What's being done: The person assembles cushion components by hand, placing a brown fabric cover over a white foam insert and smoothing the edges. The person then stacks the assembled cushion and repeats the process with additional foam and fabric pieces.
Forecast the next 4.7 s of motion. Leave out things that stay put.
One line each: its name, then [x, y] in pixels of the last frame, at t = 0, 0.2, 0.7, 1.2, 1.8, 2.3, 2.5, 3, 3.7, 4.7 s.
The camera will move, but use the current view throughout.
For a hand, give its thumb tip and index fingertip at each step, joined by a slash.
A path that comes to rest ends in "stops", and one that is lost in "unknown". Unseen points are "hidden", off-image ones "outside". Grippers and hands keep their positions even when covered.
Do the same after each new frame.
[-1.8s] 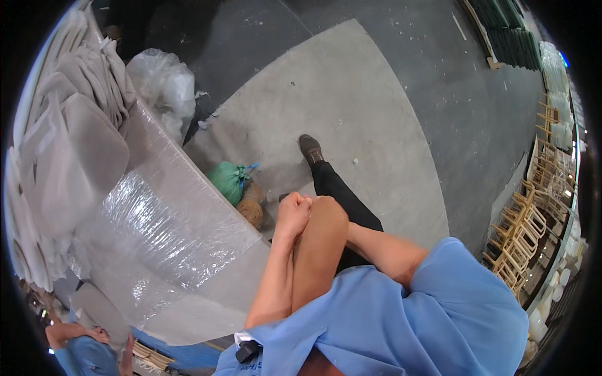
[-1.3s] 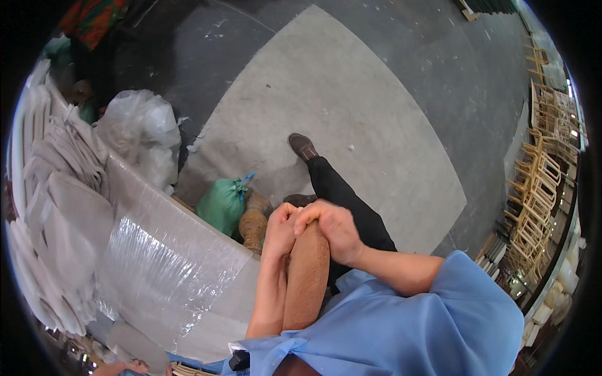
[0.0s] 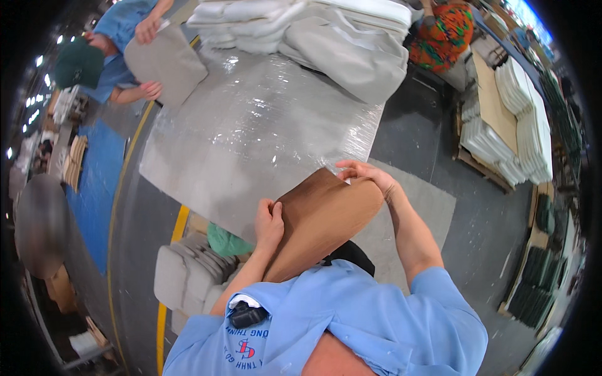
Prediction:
brown fabric-covered foam cushion: [320, 222] [323, 219] [319, 229] [315, 219] [317, 222] [314, 228] [310, 224] [311, 227] [300, 244] [319, 240]
left hand: [278, 203]/[274, 207] [279, 204]/[274, 208] [278, 235]/[277, 238] [271, 226]/[274, 234] [269, 224]/[272, 232] [270, 241]/[272, 247] [267, 238]/[268, 244] [267, 260]/[274, 257] [248, 253]/[260, 248] [266, 238]/[266, 243]
right hand: [356, 164]/[338, 167] [339, 181]/[333, 175] [326, 179]/[338, 173] [304, 161]/[312, 168] [304, 167]/[311, 174] [308, 170]/[312, 175] [302, 168]/[304, 168] [356, 175]/[346, 176] [323, 252]/[296, 252] [309, 185]/[309, 182]

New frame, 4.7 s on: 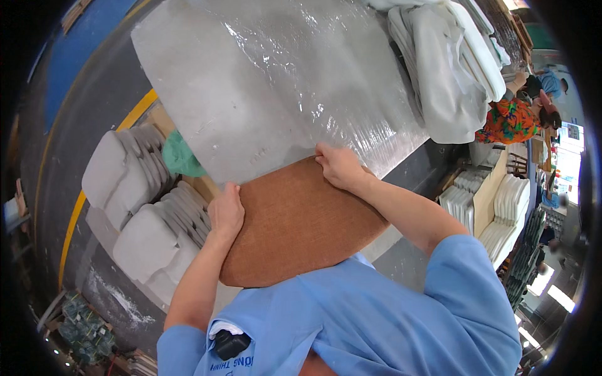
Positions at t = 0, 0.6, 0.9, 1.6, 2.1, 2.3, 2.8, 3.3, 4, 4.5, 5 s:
brown fabric-covered foam cushion: [296, 224] [305, 217] [300, 222] [306, 225] [301, 226] [298, 196] [277, 163] [282, 153] [268, 158] [253, 160] [255, 158]
left hand: [237, 188]/[234, 192] [239, 222]/[223, 205] [255, 256]/[210, 232] [239, 227]/[221, 229] [212, 204]/[226, 211] [194, 167]/[211, 163] [222, 40]/[240, 45] [233, 53]/[251, 48] outside/[278, 20] [190, 32]/[224, 24] [176, 21]/[214, 14]
right hand: [319, 159]/[321, 156] [349, 156]/[360, 128] [351, 216]/[374, 182] [344, 182]/[364, 189] [354, 173]/[359, 183] [393, 166]/[387, 160] [316, 264]/[315, 245] [251, 55]/[243, 43] [230, 65]/[226, 65] [220, 77]/[217, 62] [207, 71]/[207, 70]

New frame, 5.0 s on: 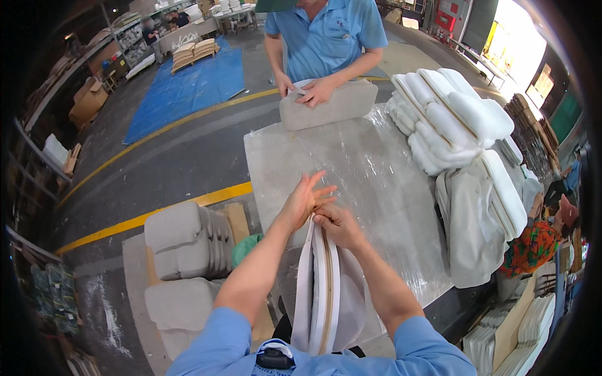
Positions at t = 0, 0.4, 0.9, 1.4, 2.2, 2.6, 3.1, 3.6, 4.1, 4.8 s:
brown fabric-covered foam cushion: [326, 286] [340, 285] [338, 286] [327, 273] [331, 287] [315, 282] [328, 293] [378, 313] [391, 318] [394, 315]
left hand: [305, 171]/[325, 171] [307, 181]/[328, 179] [336, 236]/[340, 231] [315, 203]/[325, 219] [317, 201]/[324, 206] [277, 204]/[282, 207] [242, 236]/[254, 236] [313, 349]/[338, 311] [342, 347]/[366, 320] [348, 344]/[369, 317]
right hand: [314, 217]/[313, 215] [339, 222]/[336, 225] [336, 239]/[334, 243] [322, 233]/[321, 239] [368, 278]/[371, 261] [388, 338]/[380, 325] [392, 325]/[379, 313] [452, 299]/[441, 287] [440, 305]/[443, 306] [426, 312]/[428, 306]

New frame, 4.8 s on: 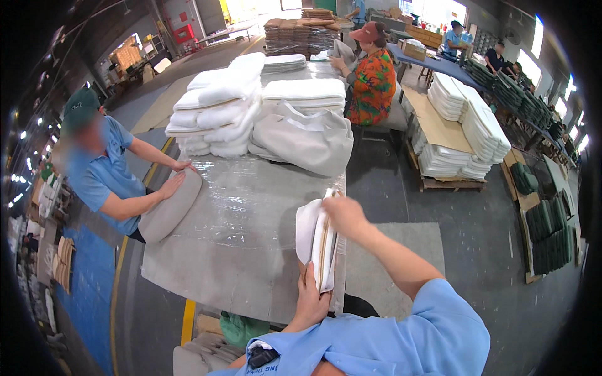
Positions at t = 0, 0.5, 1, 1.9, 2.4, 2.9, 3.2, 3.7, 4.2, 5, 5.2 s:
brown fabric-covered foam cushion: [320, 242] [325, 240] [326, 237] [328, 238] [332, 238] [324, 242] [319, 241] [313, 257] [310, 256] [307, 237] [325, 246]
small white scrap: hidden hidden hidden hidden hidden [303, 254] [296, 256] [244, 301] hidden hidden hidden
left hand: [330, 288]/[310, 263] [331, 289]/[311, 262] [330, 288]/[308, 262] [332, 287]/[310, 262] [333, 286]/[311, 262] [311, 267]/[294, 256] [299, 255]/[299, 252] [244, 306]/[243, 301] [240, 317]/[241, 316] [209, 302]/[206, 302] [230, 252]/[228, 248]
right hand: [333, 213]/[329, 209] [344, 195]/[342, 189] [342, 183]/[343, 178] [339, 187]/[338, 181] [343, 184]/[345, 181] [307, 253]/[297, 248] [299, 260]/[288, 253] [299, 258]/[289, 247] [302, 255]/[296, 248] [323, 220]/[324, 205] [352, 202]/[358, 196]

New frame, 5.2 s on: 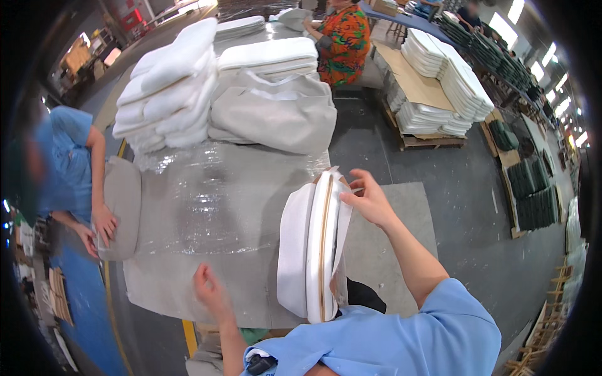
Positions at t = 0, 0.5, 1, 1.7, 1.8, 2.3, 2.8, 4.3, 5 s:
brown fabric-covered foam cushion: [318, 246] [316, 239] [322, 236] [312, 241] [312, 241] [313, 249] [298, 239] [272, 210] [281, 220]
left hand: [210, 272]/[207, 266] [325, 167]/[327, 163] [311, 177]/[320, 183] [305, 197]/[290, 178] [306, 202]/[290, 185] [299, 210]/[293, 195] [275, 202]/[292, 209] [260, 161]/[273, 171] [268, 169]/[271, 159]
right hand: [342, 190]/[348, 180] [328, 181]/[331, 190] [320, 203]/[326, 206] [315, 178]/[320, 178] [315, 173]/[317, 171] [310, 172]/[305, 175] [305, 194]/[304, 198] [265, 195]/[267, 195] [274, 166]/[280, 173]

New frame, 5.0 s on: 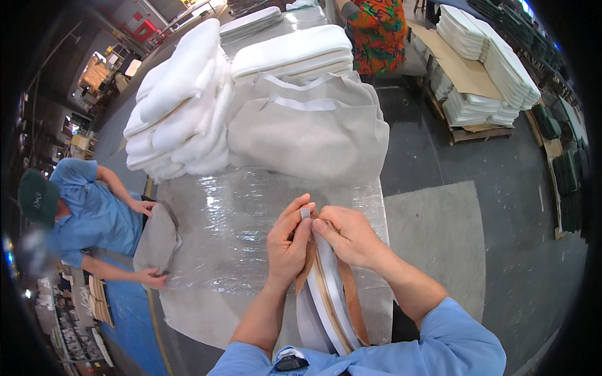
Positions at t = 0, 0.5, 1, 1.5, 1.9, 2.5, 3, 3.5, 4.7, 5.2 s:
brown fabric-covered foam cushion: [325, 290] [324, 286] [315, 284] [311, 289] [314, 292] [299, 298] [302, 316] [303, 332] [340, 323] [367, 330]
left hand: [309, 222]/[312, 207] [302, 227]/[305, 222] [292, 237]/[293, 231] [290, 246]/[290, 240] [290, 244]/[289, 239] [269, 200]/[280, 204] [202, 282]/[220, 276] [207, 315]/[225, 307] [263, 345]/[274, 333] [285, 316]/[308, 308]
right hand: [316, 223]/[324, 228] [306, 251]/[317, 244] [299, 211]/[288, 222] [286, 221]/[290, 232] [296, 219]/[284, 214] [360, 289]/[335, 278] [397, 296]/[373, 287] [385, 312]/[372, 298] [394, 261]/[380, 266] [469, 277]/[385, 320]

